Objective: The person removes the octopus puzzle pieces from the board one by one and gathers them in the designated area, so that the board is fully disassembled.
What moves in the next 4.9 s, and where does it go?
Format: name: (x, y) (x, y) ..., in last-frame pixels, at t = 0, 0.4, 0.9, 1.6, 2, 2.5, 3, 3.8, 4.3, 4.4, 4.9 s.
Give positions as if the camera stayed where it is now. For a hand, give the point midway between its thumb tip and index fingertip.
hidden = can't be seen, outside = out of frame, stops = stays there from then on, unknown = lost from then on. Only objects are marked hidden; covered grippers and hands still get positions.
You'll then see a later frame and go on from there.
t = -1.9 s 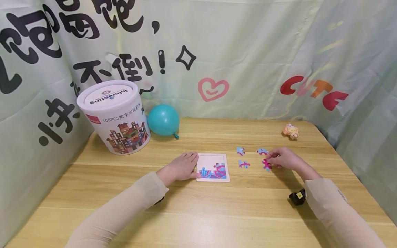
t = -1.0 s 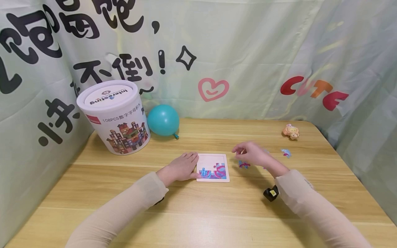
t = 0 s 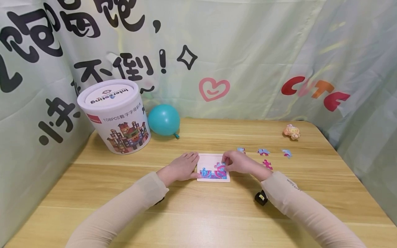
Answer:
blue puzzle piece with pink stripe: (220, 167) (221, 166) (222, 165) (256, 157) (281, 160) (292, 166) stops
right hand: (227, 168) (227, 167) (229, 166) (262, 153) (287, 155) (299, 163) (300, 163) (278, 150) (240, 157) (233, 159) (212, 170)

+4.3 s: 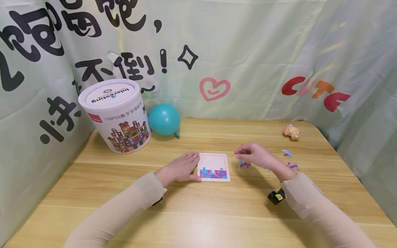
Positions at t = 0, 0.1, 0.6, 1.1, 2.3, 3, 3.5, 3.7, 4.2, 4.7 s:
blue patterned corner puzzle piece: (204, 173) (204, 173) (204, 173) (204, 173) (204, 171) (215, 168) (239, 174) (244, 177) (247, 182) (247, 183)
right hand: (240, 156) (233, 159) (212, 170) (209, 173) (209, 170) (221, 164) (245, 170) (250, 173) (253, 177) (249, 174)

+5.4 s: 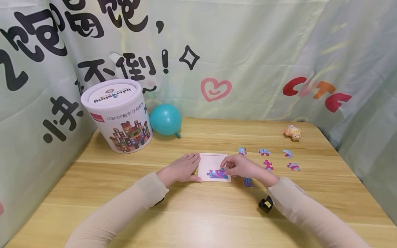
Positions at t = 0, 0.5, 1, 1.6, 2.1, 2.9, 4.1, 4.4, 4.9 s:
purple and blue edge puzzle piece: (214, 174) (214, 174) (214, 174) (214, 174) (214, 173) (253, 167) (274, 184) stops
right hand: (227, 172) (221, 174) (221, 174) (222, 172) (222, 171) (263, 167) (281, 180) (273, 172) (245, 168)

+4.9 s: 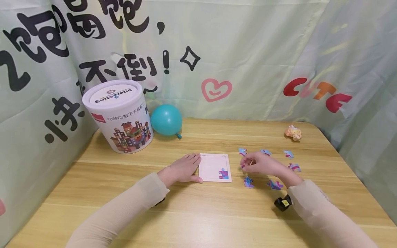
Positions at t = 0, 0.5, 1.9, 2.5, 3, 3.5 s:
purple corner puzzle piece: (223, 174) (223, 174) (224, 172) (240, 168) (268, 169) (294, 180)
right hand: (246, 168) (230, 172) (229, 169) (244, 164) (273, 165) (300, 176)

